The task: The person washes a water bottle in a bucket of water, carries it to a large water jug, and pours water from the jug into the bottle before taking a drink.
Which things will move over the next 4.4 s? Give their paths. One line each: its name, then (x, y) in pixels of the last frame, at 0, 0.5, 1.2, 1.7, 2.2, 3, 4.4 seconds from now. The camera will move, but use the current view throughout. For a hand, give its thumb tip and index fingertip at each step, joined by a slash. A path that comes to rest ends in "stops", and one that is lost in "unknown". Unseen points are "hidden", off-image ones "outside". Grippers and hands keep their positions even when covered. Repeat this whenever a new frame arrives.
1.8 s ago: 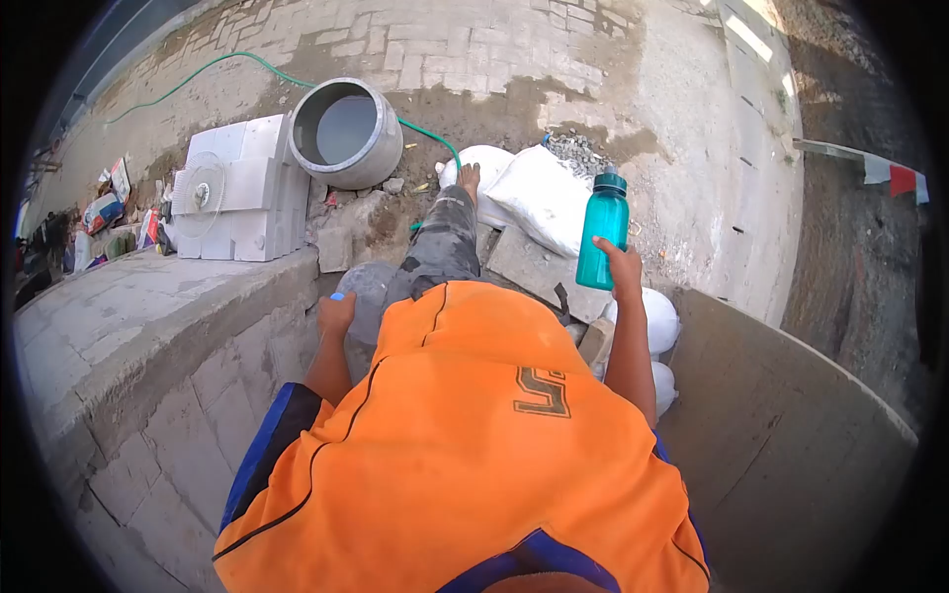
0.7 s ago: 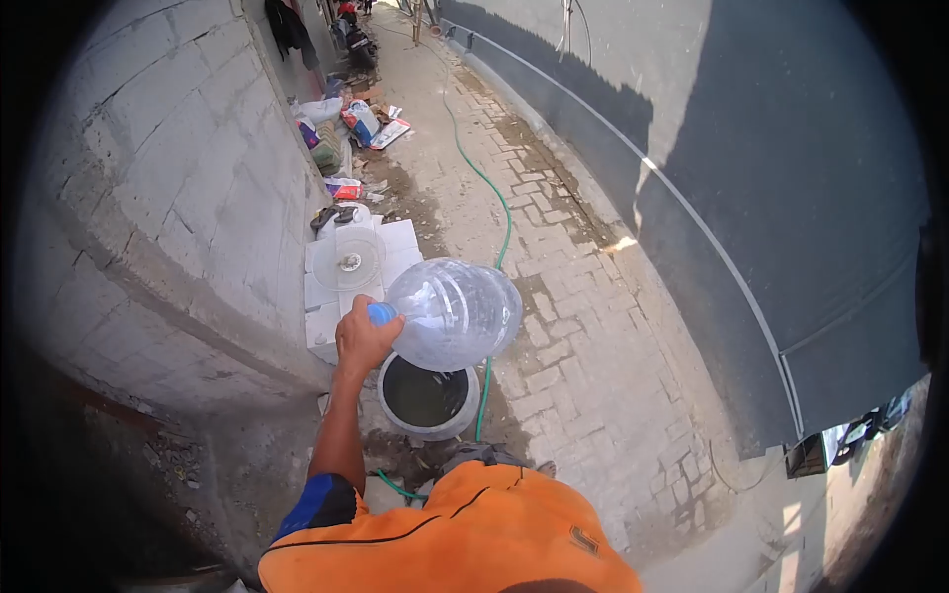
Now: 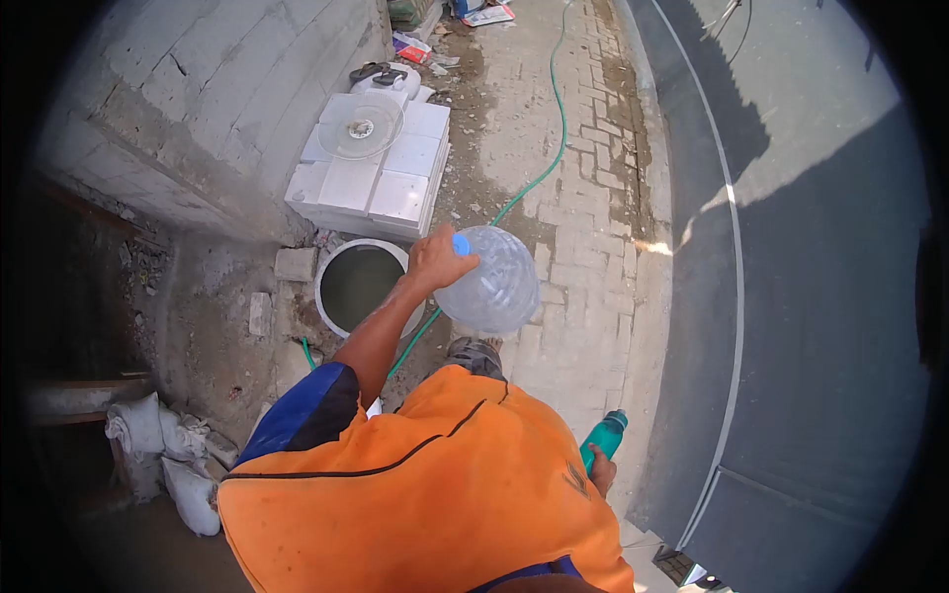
teal water bottle: (601, 442) (633, 396) (690, 274) (688, 264) (628, 222) (360, 289) (365, 299)
dark teal bottle lid: (615, 421) (630, 386) (681, 244) (678, 246) (599, 203) (338, 313) (372, 309)
clear capped water jug: (486, 277) (438, 201) (403, 174) (408, 169) (397, 170) stops
left hand: (472, 259)/(447, 239) (449, 166)/(418, 161) (420, 132)/(395, 125) (428, 121)/(390, 108) (454, 245)/(417, 257) (344, 305)/(337, 309) (347, 278)/(348, 287)
right hand: (592, 447)/(597, 460) (625, 411)/(637, 423) (686, 271)/(699, 281) (685, 269)/(699, 281) (627, 222)/(636, 224) (384, 279)/(354, 268) (353, 285)/(363, 293)

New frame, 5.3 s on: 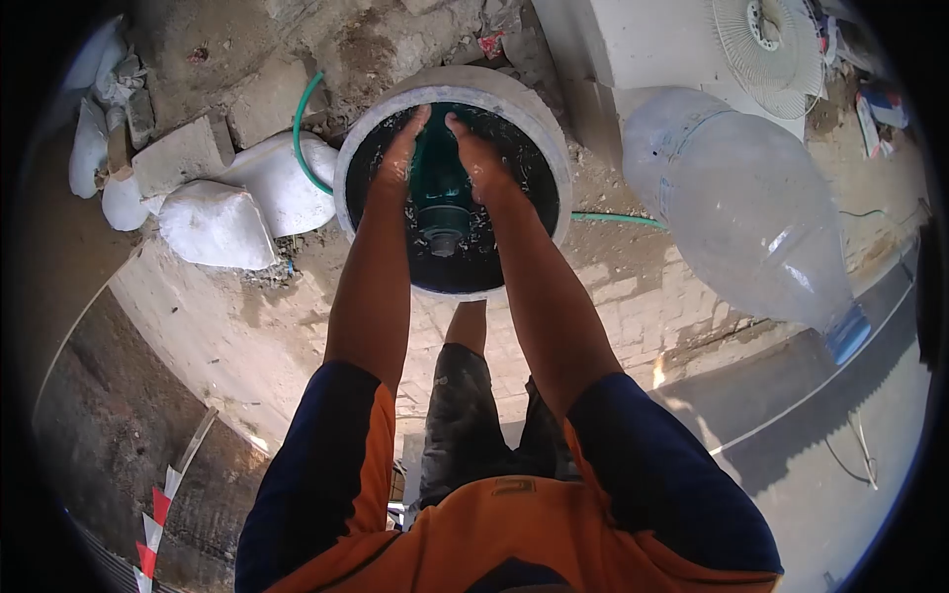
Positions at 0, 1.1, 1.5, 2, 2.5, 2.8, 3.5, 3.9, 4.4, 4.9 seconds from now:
teal water bottle: (439, 175) hidden hidden hidden outside outside (734, 553) (790, 509) (836, 483) (781, 456)
dark teal bottle lid: (443, 233) hidden hidden hidden outside outside (744, 550) (802, 492) (857, 454) (847, 359)

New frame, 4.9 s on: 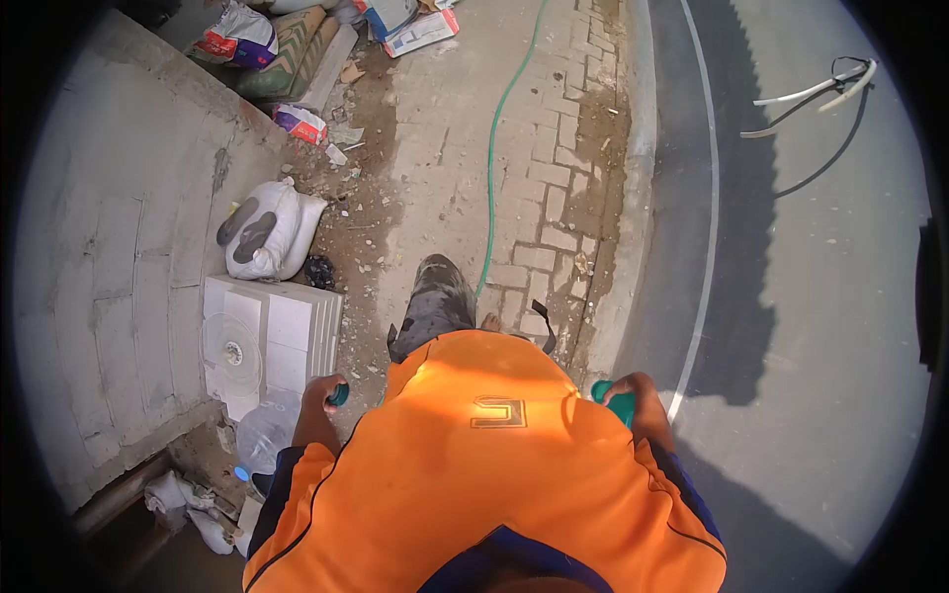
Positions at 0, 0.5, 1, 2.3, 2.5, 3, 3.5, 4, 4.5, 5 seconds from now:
teal water bottle: (617, 403) (636, 146) (633, 155) outside outside outside outside outside outside outside
dark teal bottle lid: (338, 394) (349, 132) (394, 52) outside outside outside outside outside hidden hidden
left hand: (342, 362)/(338, 371) (357, 129)/(358, 127) (400, 44)/(393, 49) outside outside outside outside outside outside outside
right hand: (604, 385)/(619, 379) (638, 135)/(627, 153) (625, 156)/(638, 177) outside outside outside outside outside outside outside

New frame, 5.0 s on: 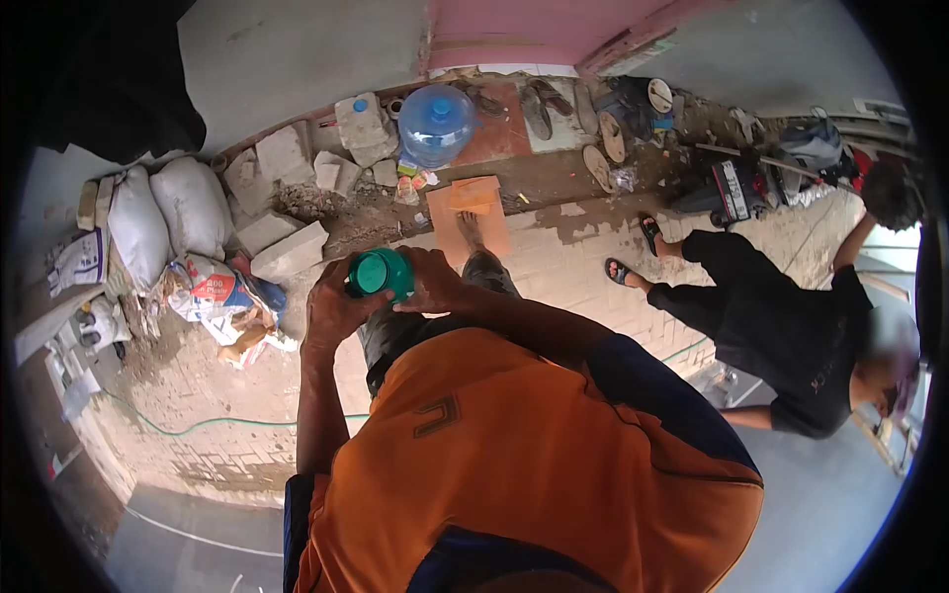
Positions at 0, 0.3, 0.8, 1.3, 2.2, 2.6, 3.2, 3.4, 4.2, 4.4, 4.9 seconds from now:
teal water bottle: (383, 274) (399, 254) (406, 237) (369, 208) (368, 182) (365, 184) (363, 183) (362, 184) (330, 194) (335, 205) (333, 209)
dark teal bottle lid: hidden hidden (394, 267) (378, 241) (358, 205) (355, 206) (352, 206) (351, 207) (324, 221) (331, 229) (331, 230)
left hand: (388, 296)/(362, 255) (403, 270)/(366, 252) (412, 252)/(384, 249) (369, 225)/(347, 220) (349, 193)/(343, 187) (346, 195)/(341, 189) (342, 196)/(338, 188) (341, 195)/(336, 189) (312, 213)/(304, 207) (320, 220)/(311, 216) (327, 216)/(316, 213)
right hand: (402, 311)/(395, 258) (444, 234)/(429, 208) (429, 99)/(440, 95) (426, 106)/(436, 100) (430, 110)/(435, 104) (429, 108)/(436, 101) (428, 109)/(440, 100) (426, 108)/(438, 101) (356, 133)/(365, 128) (361, 130)/(362, 126) (350, 150)/(345, 145)

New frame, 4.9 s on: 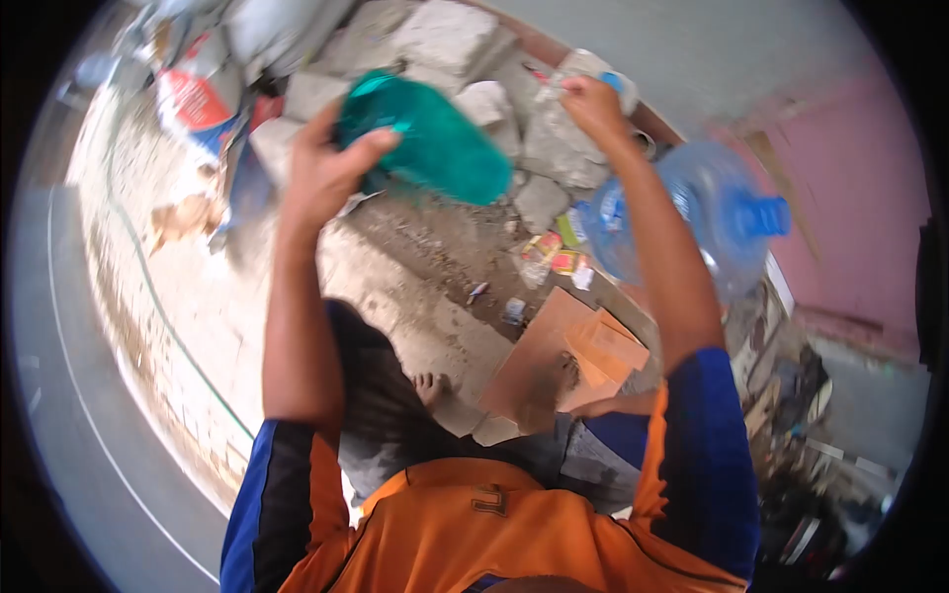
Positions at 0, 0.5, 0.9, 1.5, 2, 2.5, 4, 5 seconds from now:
teal water bottle: (426, 139) (573, 229) (616, 221) (580, 239) (575, 258) (568, 274) (563, 233) (496, 250)
dark teal bottle lid: (366, 181) (503, 242) (339, 113) (323, 140) (355, 111) (477, 103) stops
large blue water jug: (690, 222) (690, 222) (690, 222) (690, 222) (690, 222) (690, 222) (690, 222) (661, 245)
left hand: (393, 131)/(380, 107) (568, 235)/(565, 176) (335, 70)/(353, 94) (335, 150)/(309, 147) (369, 110)/(344, 114) (460, 110)/(484, 78) (575, 226)/(548, 163) (499, 273)/(519, 216)
right hand: (564, 102)/(560, 89) (561, 268)/(583, 176) (607, 243)/(623, 170) (567, 267)/(582, 189) (571, 294)/(580, 213) (569, 313)/(574, 230) (577, 284)/(585, 214) (687, 271)/(704, 220)

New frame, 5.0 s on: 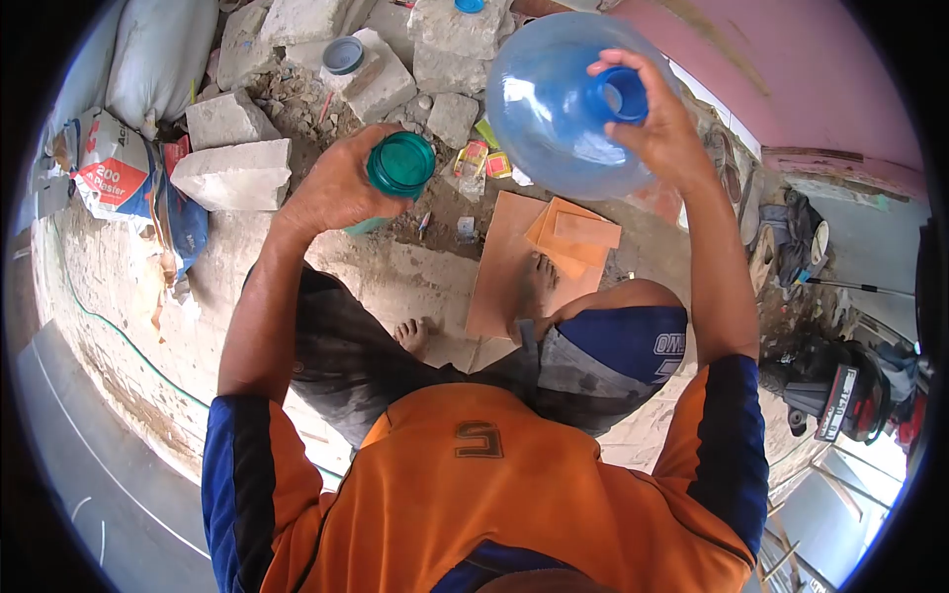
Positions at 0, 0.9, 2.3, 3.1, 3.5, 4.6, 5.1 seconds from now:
teal water bottle: (389, 178) (304, 193) (287, 249) (280, 268) (285, 272) (304, 280) (302, 284)
large blue water jug: (575, 108) (466, 126) (447, 154) (460, 163) (462, 170) (465, 188) (469, 187)
left hand: (399, 200)/(401, 135) (319, 211)/(305, 164) (323, 243)/(301, 211) (319, 256)/(310, 221) (322, 261)/(313, 227) (340, 270)/(328, 242) (338, 277)/(333, 251)
right hand: (606, 122)/(603, 60) (347, 175)/(341, 157) (317, 237)/(317, 218) (327, 236)/(324, 228) (326, 237)/(326, 227) (339, 248)/(342, 239) (347, 261)/(349, 253)

